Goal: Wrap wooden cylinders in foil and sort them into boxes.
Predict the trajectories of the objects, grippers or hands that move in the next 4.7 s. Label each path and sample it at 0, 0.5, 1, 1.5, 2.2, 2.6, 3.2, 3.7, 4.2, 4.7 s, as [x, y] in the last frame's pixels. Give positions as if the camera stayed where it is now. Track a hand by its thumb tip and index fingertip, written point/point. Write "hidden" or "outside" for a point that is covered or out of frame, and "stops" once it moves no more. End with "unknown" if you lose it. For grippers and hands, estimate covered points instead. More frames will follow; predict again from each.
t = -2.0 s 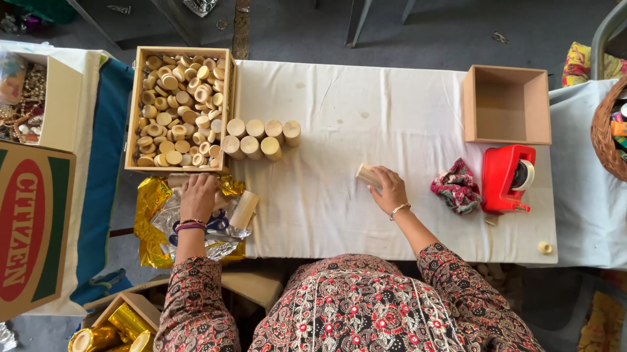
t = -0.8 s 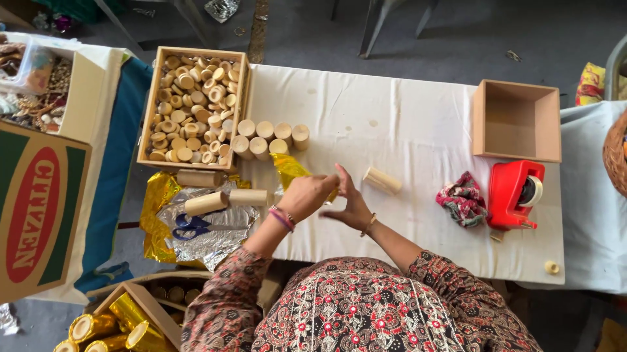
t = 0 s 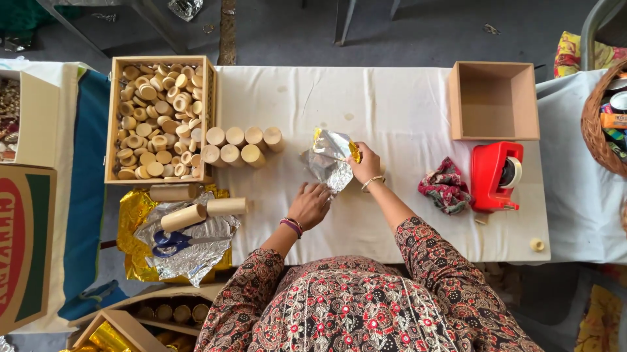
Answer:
wooden cylinder: [367, 170] [367, 170] [382, 164] [329, 176] [322, 176] [323, 186] [314, 163] [320, 173] [321, 185] [320, 190]
gold and silver foil sheet: [330, 159] [324, 158] [322, 162] [318, 165] [323, 169] [326, 175] [325, 179] [324, 170] stops
left hand: [329, 202]/[331, 193] [327, 193]/[332, 173] [332, 198]/[336, 176] [330, 202]/[329, 189] [331, 212]/[336, 186] [313, 182]/[327, 171] [317, 177]/[314, 162] [318, 185]/[319, 166] [309, 197]/[319, 177] [311, 204]/[313, 172]
right hand: [346, 158]/[353, 146] [368, 146]/[375, 138] [374, 177]/[385, 162] [332, 186]/[337, 167] [352, 181]/[337, 168] [357, 190]/[348, 183] [339, 191]/[340, 186] [336, 207]/[336, 193] [352, 199]/[347, 195] [324, 204]/[326, 176]

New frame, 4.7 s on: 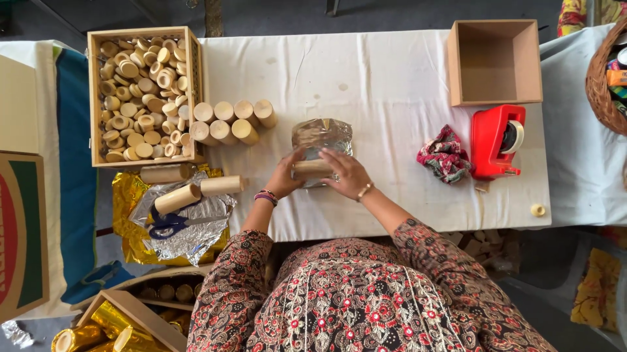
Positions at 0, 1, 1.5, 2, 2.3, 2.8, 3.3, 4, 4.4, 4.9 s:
wooden cylinder: [312, 169] [316, 166] [320, 165] [323, 168] [323, 165] [321, 160] [319, 162] stops
gold and silver foil sheet: [322, 149] [329, 144] [334, 147] [335, 145] [332, 144] [327, 142] [326, 142] [325, 141] [328, 145] [330, 145]
left hand: [305, 184]/[306, 150] [297, 188]/[295, 162] [305, 186]/[312, 161] [308, 175]/[320, 160] [313, 174]/[318, 162] [311, 172]/[316, 154] [313, 171]/[316, 156] [313, 167]/[315, 154] stops
right hand: [319, 183]/[320, 155] [323, 176]/[321, 155] [328, 197]/[323, 172] [344, 180]/[341, 178] [345, 174]/[347, 172] [354, 164]/[353, 159] [331, 172]/[329, 155] [319, 160]/[324, 156] [319, 157]/[323, 156] [328, 175]/[322, 162]

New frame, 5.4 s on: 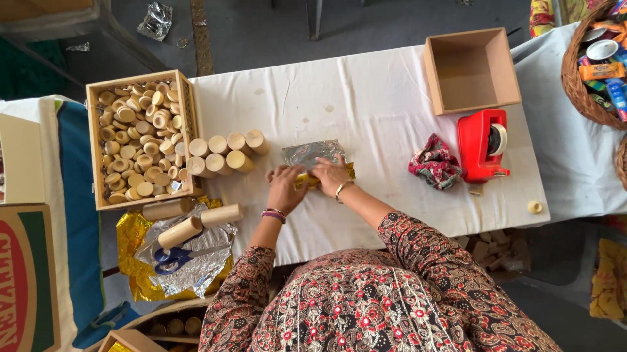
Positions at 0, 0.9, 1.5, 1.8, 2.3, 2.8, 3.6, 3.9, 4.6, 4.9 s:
wooden cylinder: [308, 179] [314, 177] [308, 175] [308, 173] [305, 169] [312, 163] [314, 161] [307, 164] stops
empty brown wooden box: [472, 71] [472, 71] [472, 71] [472, 71] [472, 71] [472, 71] [414, 48] [276, 84] [249, 92] [224, 83]
right hand: [318, 187]/[310, 175] [349, 158]/[352, 145] [315, 181]/[308, 167] [313, 178]/[306, 165] [311, 169]/[306, 161] [341, 133]/[343, 110] [381, 96]/[378, 96] [258, 126]/[257, 127] [297, 121]/[296, 120] [271, 118]/[272, 119]

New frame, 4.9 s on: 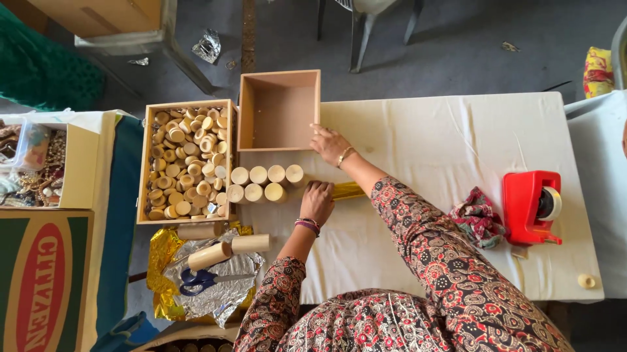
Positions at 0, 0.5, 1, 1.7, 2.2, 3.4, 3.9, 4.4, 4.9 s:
wooden cylinder: [342, 191] [340, 188] [346, 214] [344, 203] [352, 206] [343, 205] [340, 200] [340, 194] [338, 187]
gold and silver foil sheet: [345, 191] [342, 188] [349, 213] [346, 202] [355, 205] [347, 193] [344, 190] [343, 187] [339, 188]
empty brown wooden box: [279, 110] [274, 120] stops
left hand: [330, 199]/[332, 188] [332, 198]/[333, 185] [339, 226]/[339, 210] [333, 210]/[332, 198] [339, 219]/[336, 206] [333, 204]/[333, 190] [335, 210]/[335, 196] [337, 212]/[333, 189] [331, 198]/[331, 185]
right hand: [315, 145]/[316, 146] [317, 153]/[299, 144] [350, 232]/[348, 211] [348, 195]/[345, 178] [362, 220]/[358, 197] [345, 214]/[344, 196] [345, 204]/[343, 189] [342, 192]/[340, 187] [342, 191]/[342, 182]

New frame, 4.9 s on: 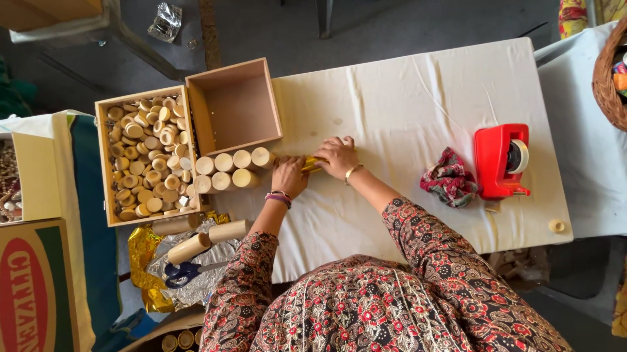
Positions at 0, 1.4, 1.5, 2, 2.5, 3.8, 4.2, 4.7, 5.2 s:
wooden cylinder: [312, 162] [341, 169] [342, 170] [343, 181] [341, 194] [348, 199] [351, 182] [350, 180] [335, 180]
gold and silver foil sheet: [313, 162] [342, 165] [343, 166] [342, 178] [340, 192] [347, 198] [351, 179] [350, 179] [336, 179]
left hand: [307, 174]/[305, 160] [334, 186]/[343, 187] [336, 188]/[344, 187] [331, 187]/[333, 164] [334, 189]/[334, 182] [345, 194]/[350, 186] [348, 189]/[343, 167] [357, 201]/[344, 178] [345, 196]/[332, 177]
right hand: [317, 165]/[316, 156] [343, 190]/[337, 176] [343, 192]/[339, 176] [344, 201]/[351, 167] [343, 214]/[343, 188] [349, 214]/[350, 188] [347, 201]/[362, 167] [363, 193]/[381, 152] [502, 175]/[505, 175]

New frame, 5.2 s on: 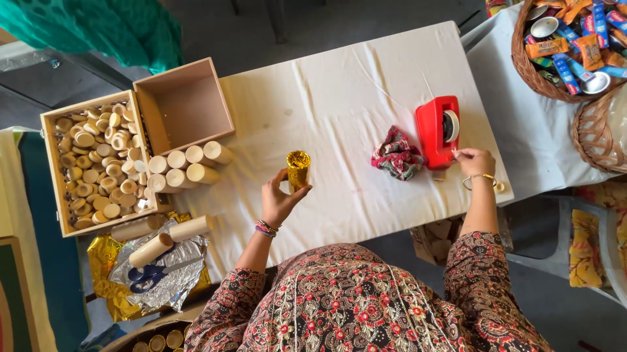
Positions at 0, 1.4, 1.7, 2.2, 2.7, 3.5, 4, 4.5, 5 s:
wooden cylinder: [298, 171] [296, 169] [295, 168] [296, 172] [301, 178] [287, 172] [281, 167] [283, 174] [290, 180]
gold and silver foil sheet: [298, 170] [296, 168] [295, 167] [296, 171] [302, 176] [286, 170] [280, 166] [284, 173] [291, 179]
left hand: [309, 187]/[295, 169] [307, 184]/[306, 174] [304, 182]/[305, 171] [309, 188]/[304, 175] [312, 196]/[296, 175] [130, 179]/[134, 155] [156, 164]/[151, 158] [276, 166]/[276, 161] [288, 175]/[297, 166]
right hand: [457, 152]/[460, 151] [456, 159]/[466, 156] [454, 157]/[464, 155] [449, 172]/[457, 169] [305, 202]/[302, 168] [287, 191]/[288, 166] [283, 186]/[285, 160] [285, 188]/[289, 161] [297, 188]/[297, 165]

